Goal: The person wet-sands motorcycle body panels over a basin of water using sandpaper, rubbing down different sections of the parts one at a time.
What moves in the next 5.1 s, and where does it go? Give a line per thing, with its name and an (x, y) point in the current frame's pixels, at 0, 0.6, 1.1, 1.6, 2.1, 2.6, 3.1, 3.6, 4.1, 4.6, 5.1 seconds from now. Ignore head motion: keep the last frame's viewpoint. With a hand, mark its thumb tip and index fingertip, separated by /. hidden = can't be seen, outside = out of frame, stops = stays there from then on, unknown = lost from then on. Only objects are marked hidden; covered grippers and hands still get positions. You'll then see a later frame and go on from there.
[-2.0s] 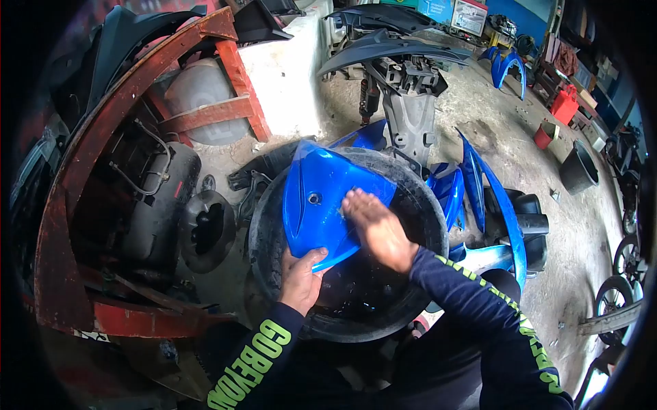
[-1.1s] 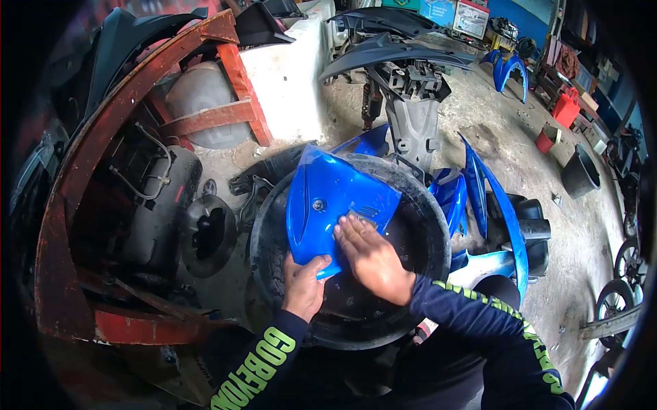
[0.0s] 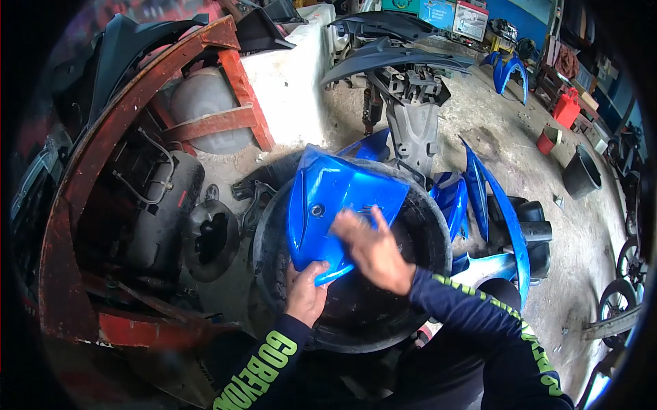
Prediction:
blue motorcycle front panel: (337, 211) (347, 214) (347, 215) (347, 208) stops
small piece of sandpaper: (343, 222) (354, 209) (350, 218) (330, 250) (331, 247) (327, 247) (337, 220) (343, 214) (343, 216) (345, 219) (339, 231)
left hand: (327, 262)/(314, 240) (333, 263)/(325, 241) (332, 260)/(327, 238) (295, 237)/(320, 227) (273, 236)/(320, 221) (266, 238)/(322, 224) (266, 232)/(324, 217) (272, 230)/(325, 215) (282, 229)/(324, 218) stops
right hand: (354, 243)/(338, 221) (360, 235)/(349, 216) (362, 232)/(345, 217) (343, 263)/(329, 251) (342, 263)/(330, 251) (335, 280)/(319, 269) (345, 251)/(332, 236) (350, 238)/(337, 225) (351, 238)/(338, 225) (361, 230)/(345, 215) (358, 234)/(343, 221)

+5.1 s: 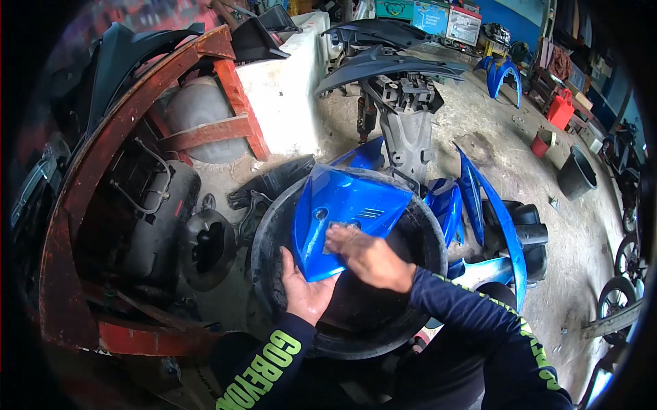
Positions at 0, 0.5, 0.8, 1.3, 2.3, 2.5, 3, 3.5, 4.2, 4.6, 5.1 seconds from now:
small piece of sandpaper: (334, 241) (340, 227) (336, 231) (339, 219) (335, 226) (321, 251) (324, 252) (328, 245) (345, 221) (346, 220) (354, 204)
left hand: (282, 242)/(316, 230) (282, 241)/(315, 229) (276, 238)/(312, 225) (282, 234)/(320, 221) (272, 232)/(317, 220) (269, 234)/(318, 222) (269, 240)/(320, 228) (265, 242)/(318, 228) (297, 242)/(320, 235) (301, 243)/(316, 239) (305, 246)/(313, 242)
right hand: (352, 244)/(338, 231) (355, 239)/(340, 225) (354, 239)/(339, 225) (351, 239)/(337, 227) (344, 247)/(332, 233) (337, 264)/(323, 251) (333, 271)/(322, 259) (335, 269)/(323, 251) (355, 237)/(343, 220) (354, 242)/(341, 225) (359, 231)/(347, 212)

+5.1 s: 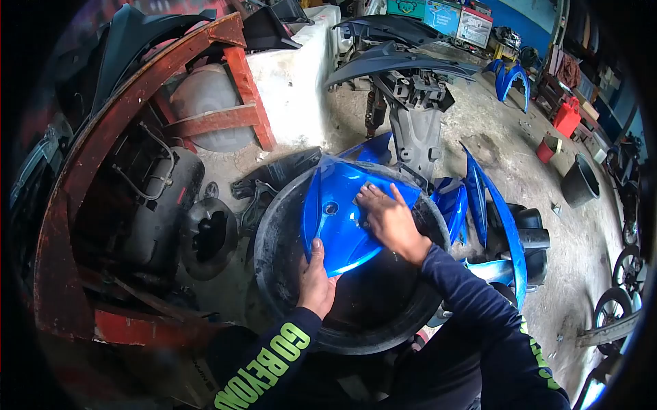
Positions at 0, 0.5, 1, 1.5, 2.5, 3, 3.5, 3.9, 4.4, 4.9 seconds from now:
small piece of sandpaper: (363, 197) (369, 199) (366, 206) (362, 213) (352, 218) (340, 229) (349, 222) (368, 199) (373, 198) (367, 207)
right hand: (367, 225)/(356, 204) (368, 225)/(362, 203) (369, 234)/(362, 209) (368, 235)/(361, 210) (358, 240)/(350, 215) (357, 248)/(338, 228) (362, 237)/(349, 218) (369, 222)/(361, 202) (375, 218)/(367, 199) (373, 221)/(363, 203)

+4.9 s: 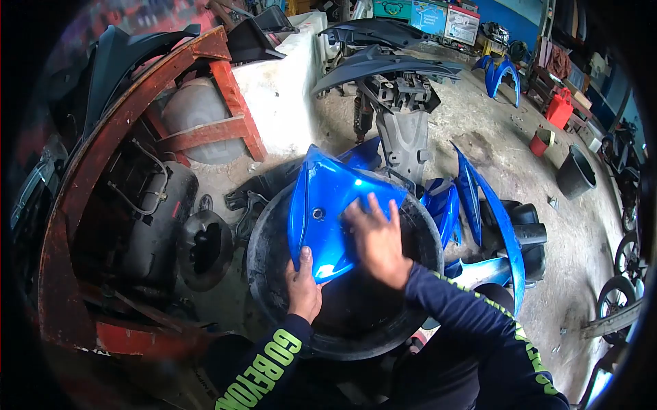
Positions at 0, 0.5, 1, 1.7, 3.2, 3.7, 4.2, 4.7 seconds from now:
small piece of sandpaper: (351, 214) (382, 190) (379, 195) (359, 209) stops
right hand: (358, 228)/(348, 211) (389, 191)/(382, 182) (375, 202)/(372, 190) (355, 216)/(355, 208) (360, 216)/(357, 211) (359, 219)/(355, 209) (358, 217)/(355, 208) (360, 210)/(356, 203)

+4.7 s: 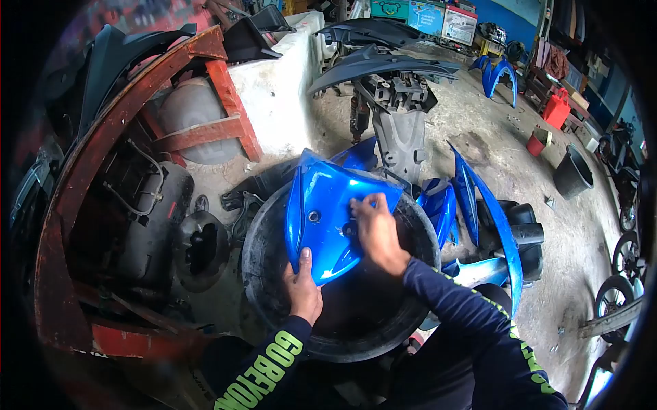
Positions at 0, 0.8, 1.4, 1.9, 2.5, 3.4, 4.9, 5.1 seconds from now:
small piece of sandpaper: (356, 209) (350, 213) (344, 216) (345, 225) (355, 210) (345, 222) (348, 218) (332, 235)
right hand: (356, 211)/(352, 203) (356, 262)/(343, 216) (347, 218)/(347, 202) (346, 225)/(344, 215) (350, 218)/(350, 208) (346, 225)/(344, 215) (349, 223)/(347, 211) (339, 236)/(337, 222)

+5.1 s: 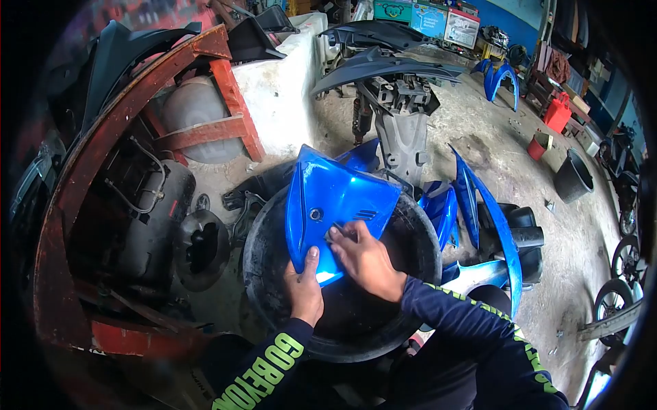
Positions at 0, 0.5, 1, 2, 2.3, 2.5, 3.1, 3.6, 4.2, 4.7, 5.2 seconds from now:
blue motorcycle front panel: (335, 212) (336, 214) (336, 210) (333, 212) (335, 210) (336, 208) (330, 212) (330, 208) (330, 207) (328, 210) (311, 201)
small piece of sandpaper: (335, 236) (341, 215) (340, 214) (323, 242) (335, 223) (323, 256) (332, 242) (328, 256) (333, 245) (343, 249) (352, 224)
left hand: (314, 247)/(310, 242) (313, 243)/(312, 242) (298, 236)/(307, 236) (290, 238)/(310, 233) (289, 233)/(313, 228) (293, 234)/(318, 228) (288, 237)/(312, 227) (289, 235)/(310, 223) (293, 235)/(314, 226) (304, 239)/(317, 228) (280, 241)/(288, 228)
right hand: (342, 236)/(340, 222) (344, 224)/(339, 210) (339, 232)/(335, 216) (332, 253)/(322, 237) (340, 243)/(331, 225) (328, 262)/(316, 247) (340, 258)/(331, 240) (332, 267)/(321, 250) (341, 258)/(335, 241) (353, 260)/(343, 241) (353, 249)/(344, 226)

